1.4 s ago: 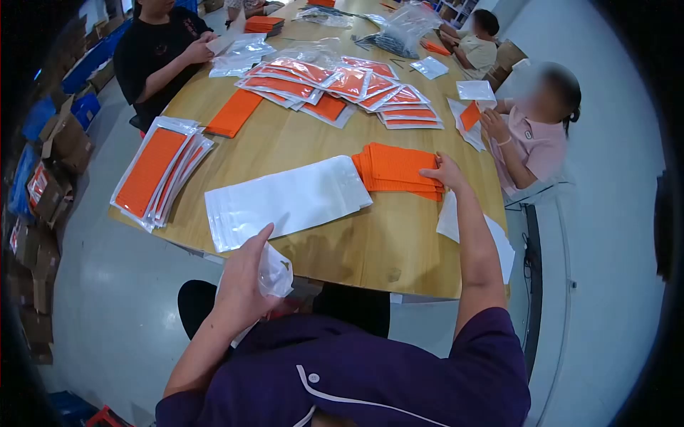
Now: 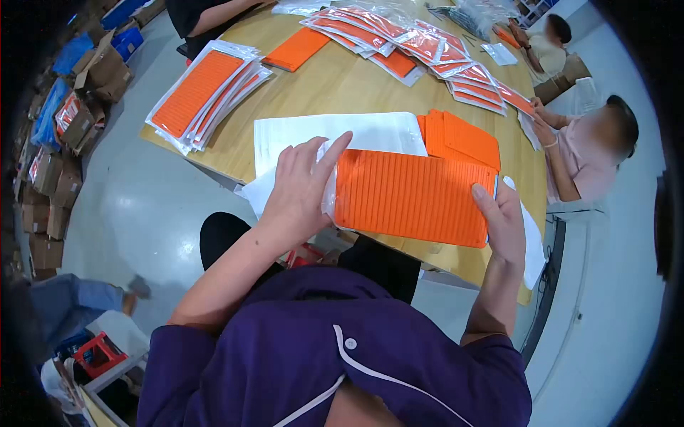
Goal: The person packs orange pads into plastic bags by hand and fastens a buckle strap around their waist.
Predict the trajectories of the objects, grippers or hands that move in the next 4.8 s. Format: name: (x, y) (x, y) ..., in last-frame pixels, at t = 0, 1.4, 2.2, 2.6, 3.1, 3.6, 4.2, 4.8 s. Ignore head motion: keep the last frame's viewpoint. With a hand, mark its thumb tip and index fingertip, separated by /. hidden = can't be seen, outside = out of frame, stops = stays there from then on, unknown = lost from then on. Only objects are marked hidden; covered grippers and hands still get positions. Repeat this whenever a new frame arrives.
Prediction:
orange ribbed pad: (413, 197) (392, 212) (403, 197) (402, 179) (410, 172) (349, 233) (358, 213) (350, 223)
clear and white plastic bag: (263, 192) (267, 236) (310, 249) (336, 241) (359, 224) (346, 235) (359, 206) (355, 215)
left hand: (333, 208)/(349, 140) (337, 253)/(363, 195) (339, 221)/(328, 208) (365, 191)/(354, 186) (379, 173)/(380, 170) (389, 156)/(393, 151) (365, 159)/(354, 167) (369, 175)/(361, 187)
right hand: (475, 192)/(464, 181) (426, 185)/(427, 192) (438, 161)/(435, 167) (452, 130)/(445, 128) (462, 123)/(456, 122) (397, 181)/(395, 173) (396, 182)/(399, 180) (390, 190)/(391, 194)

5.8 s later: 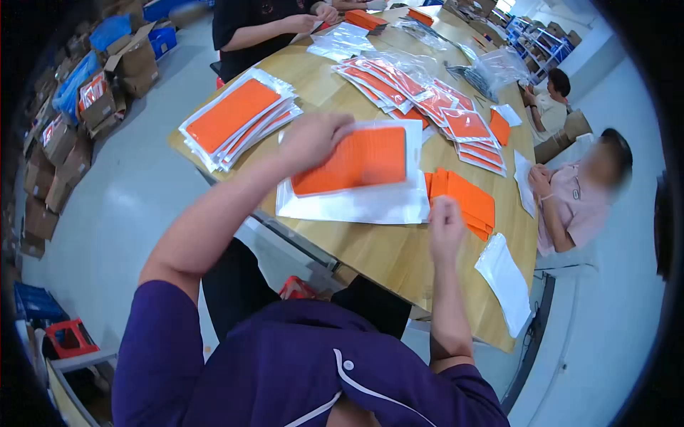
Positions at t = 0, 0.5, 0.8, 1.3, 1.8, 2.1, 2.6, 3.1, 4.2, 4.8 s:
orange ribbed pad: (351, 161) (355, 139) (343, 136) stops
clear and white plastic bag: (355, 160) (358, 140) (346, 137) stops
clear and white plastic bag: (355, 206) (355, 206) (355, 206) (375, 186) (376, 190) (366, 194) (361, 182) (354, 215) (330, 223) hidden
left hand: (346, 129)/(340, 130) (361, 143)/(361, 131) (379, 215)/(388, 191) (380, 220)/(381, 204) (366, 222)/(372, 209) (380, 234)/(382, 223) (374, 225)/(371, 225) (388, 259)/(432, 235) (378, 255)/(406, 190) unknown
right hand: (438, 202)/(431, 205) (414, 218)/(412, 219) (420, 217)/(416, 218) (426, 218)/(422, 218) (420, 219)/(415, 222) (399, 233)/(398, 235) (391, 234)/(392, 234) (385, 249)/(380, 242) (488, 207)/(493, 212) (481, 207)/(491, 201)

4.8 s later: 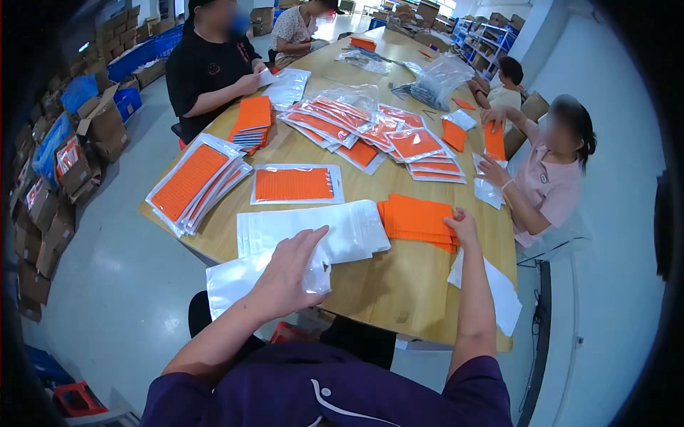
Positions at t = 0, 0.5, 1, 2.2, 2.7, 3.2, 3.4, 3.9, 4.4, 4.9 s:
orange ribbed pad: (420, 215) (419, 215) (411, 218) (373, 284) (372, 279) (376, 283) (373, 276) (360, 288) (351, 288) (350, 289)
clear and white plastic bag: hidden hidden (257, 275) (255, 266) (255, 272) (259, 276) (253, 276) (256, 294) (253, 311) (276, 333)
right hand: (445, 219)/(455, 210) (443, 222)/(446, 222) (457, 238)/(449, 238) (428, 290)/(417, 280) (430, 280)/(421, 272) (433, 267)/(426, 265) (428, 265)/(420, 263) (404, 278)/(398, 281) (384, 275)/(383, 278) (389, 266)/(388, 270)

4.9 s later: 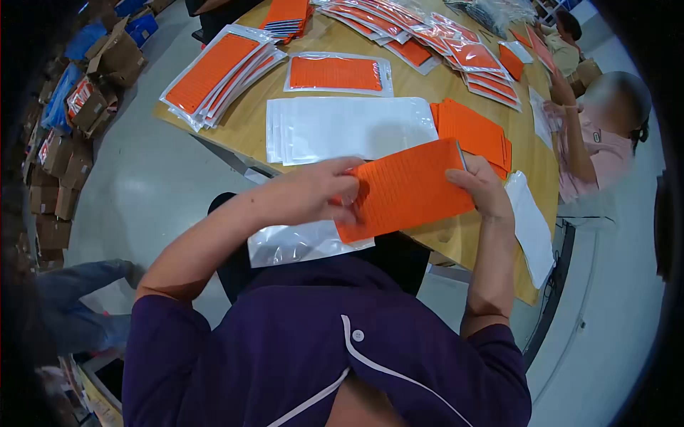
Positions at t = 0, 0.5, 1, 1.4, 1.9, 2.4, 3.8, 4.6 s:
orange ribbed pad: (402, 189) (401, 143) (353, 195) (372, 171) (364, 165) (370, 169) (335, 78) (335, 78)
clear and white plastic bag: (303, 237) (322, 206) (338, 207) (369, 175) (368, 159) (376, 160) (338, 77) (338, 77)
left hand: (347, 223)/(348, 197) (380, 157)/(374, 152) (399, 119)/(398, 116) (397, 117)/(399, 111) (388, 112)/(386, 100) (389, 114)/(386, 119) (309, 184)/(319, 181) (314, 204)/(316, 188)
right hand: (447, 171)/(445, 175) (455, 104)/(448, 97) (410, 136)/(406, 129) (411, 144)/(414, 130) (413, 138)/(416, 133) (423, 145)/(426, 151) (306, 216)/(283, 226) (316, 195)/(281, 199)

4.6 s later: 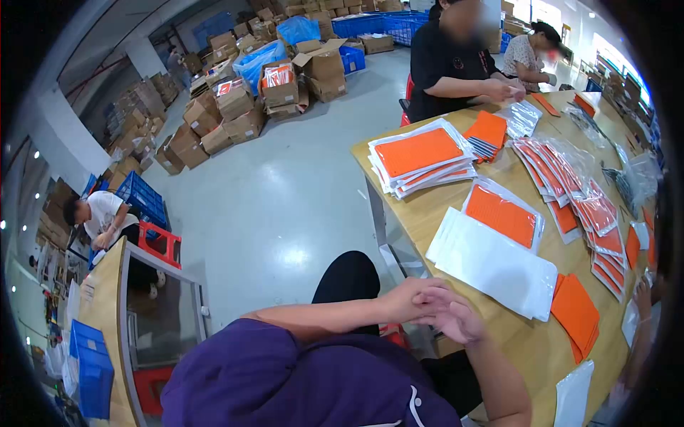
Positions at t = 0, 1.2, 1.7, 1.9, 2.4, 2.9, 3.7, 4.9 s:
left hand: (439, 309)/(448, 299) (441, 306)/(454, 293) (441, 304)/(456, 291) (442, 303)/(456, 291) (436, 307)/(448, 297) (415, 321)/(429, 318) (417, 324)/(433, 320) (421, 317)/(435, 312)
right hand: (449, 304)/(422, 290) (455, 300)/(429, 295) (453, 301)/(429, 297) (453, 301)/(429, 298) (420, 334)/(408, 315) (400, 352)/(391, 341) (405, 353)/(396, 342) (411, 347)/(404, 335)

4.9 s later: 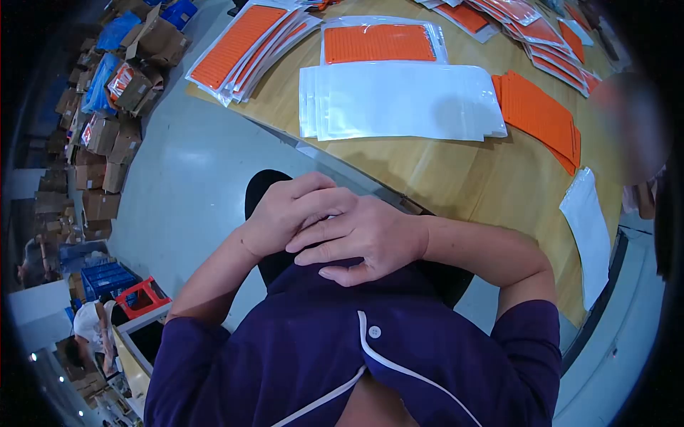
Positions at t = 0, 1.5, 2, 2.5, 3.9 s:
clear and white plastic bag: (404, 101) (412, 100) (382, 152) (358, 176) (268, 197)
left hand: (325, 217)/(337, 202) (408, 130)/(403, 128) (385, 204)/(391, 186) (375, 229)/(378, 225) (331, 215)/(347, 161)
right hand: (327, 265)/(303, 260) (555, 141)/(543, 130) (433, 213)/(431, 218) (387, 236)/(392, 234) (333, 204)/(330, 196)

